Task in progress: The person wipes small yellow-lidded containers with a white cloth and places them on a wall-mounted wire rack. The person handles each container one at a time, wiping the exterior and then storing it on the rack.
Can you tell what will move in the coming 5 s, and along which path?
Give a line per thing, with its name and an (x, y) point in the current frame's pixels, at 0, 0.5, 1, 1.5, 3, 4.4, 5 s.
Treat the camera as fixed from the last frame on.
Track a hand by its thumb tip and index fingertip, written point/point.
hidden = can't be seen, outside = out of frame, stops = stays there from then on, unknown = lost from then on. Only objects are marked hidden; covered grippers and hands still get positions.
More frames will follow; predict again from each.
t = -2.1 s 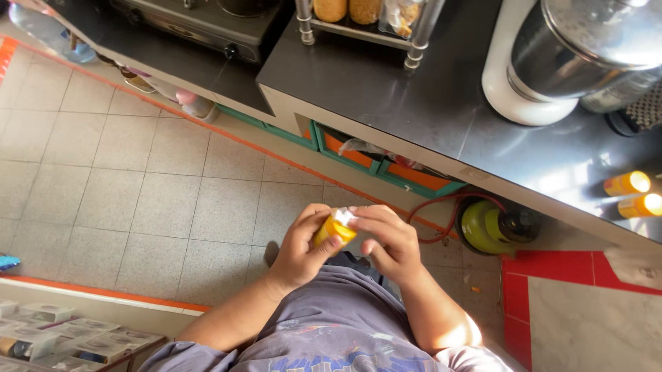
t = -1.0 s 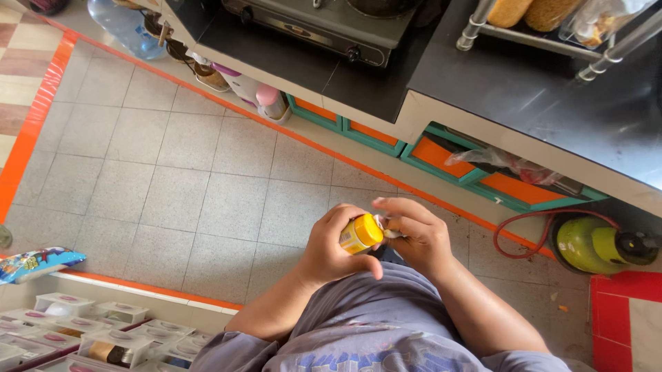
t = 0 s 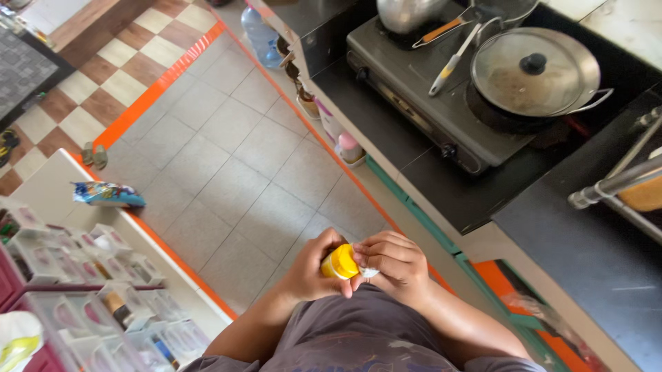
small yellow-lidded container: (340, 262) (377, 220) (334, 157) (349, 130) (438, 251) outside outside
white cloth: (367, 271) (404, 200) (349, 161) (349, 141) (434, 279) outside outside
left hand: (345, 294)/(342, 257) (380, 236)/(383, 212) (336, 163)/(345, 157) (347, 137)/(356, 133) (431, 264)/(438, 257) outside outside
right hand: (350, 282)/(353, 255) (406, 205)/(397, 187) (341, 162)/(347, 142) (346, 132)/(360, 122) (436, 284)/(450, 276) outside outside

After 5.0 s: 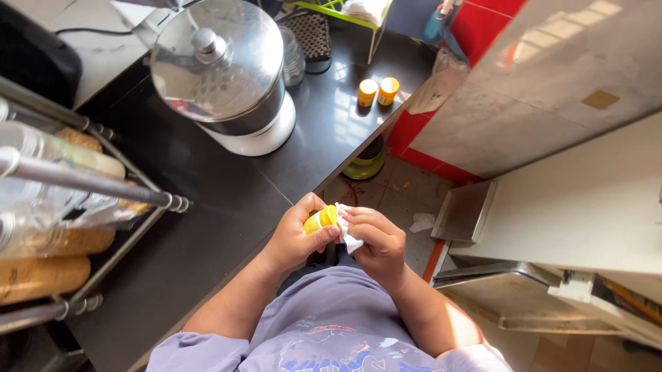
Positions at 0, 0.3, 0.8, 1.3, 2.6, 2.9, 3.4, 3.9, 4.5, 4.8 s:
small yellow-lidded container: (321, 220) (327, 248) (318, 308) (299, 349) outside outside outside outside outside outside
white cloth: (349, 232) (355, 256) (339, 304) (340, 335) outside outside outside outside outside outside
left hand: (339, 230)/(329, 219) (344, 255)/(335, 244) (309, 323)/(303, 282) (306, 364)/(281, 331) outside outside outside outside outside outside
right hand: (346, 232)/(342, 221) (356, 255)/(350, 249) (344, 324)/(333, 296) (330, 336)/(326, 334) outside outside outside outside outside outside

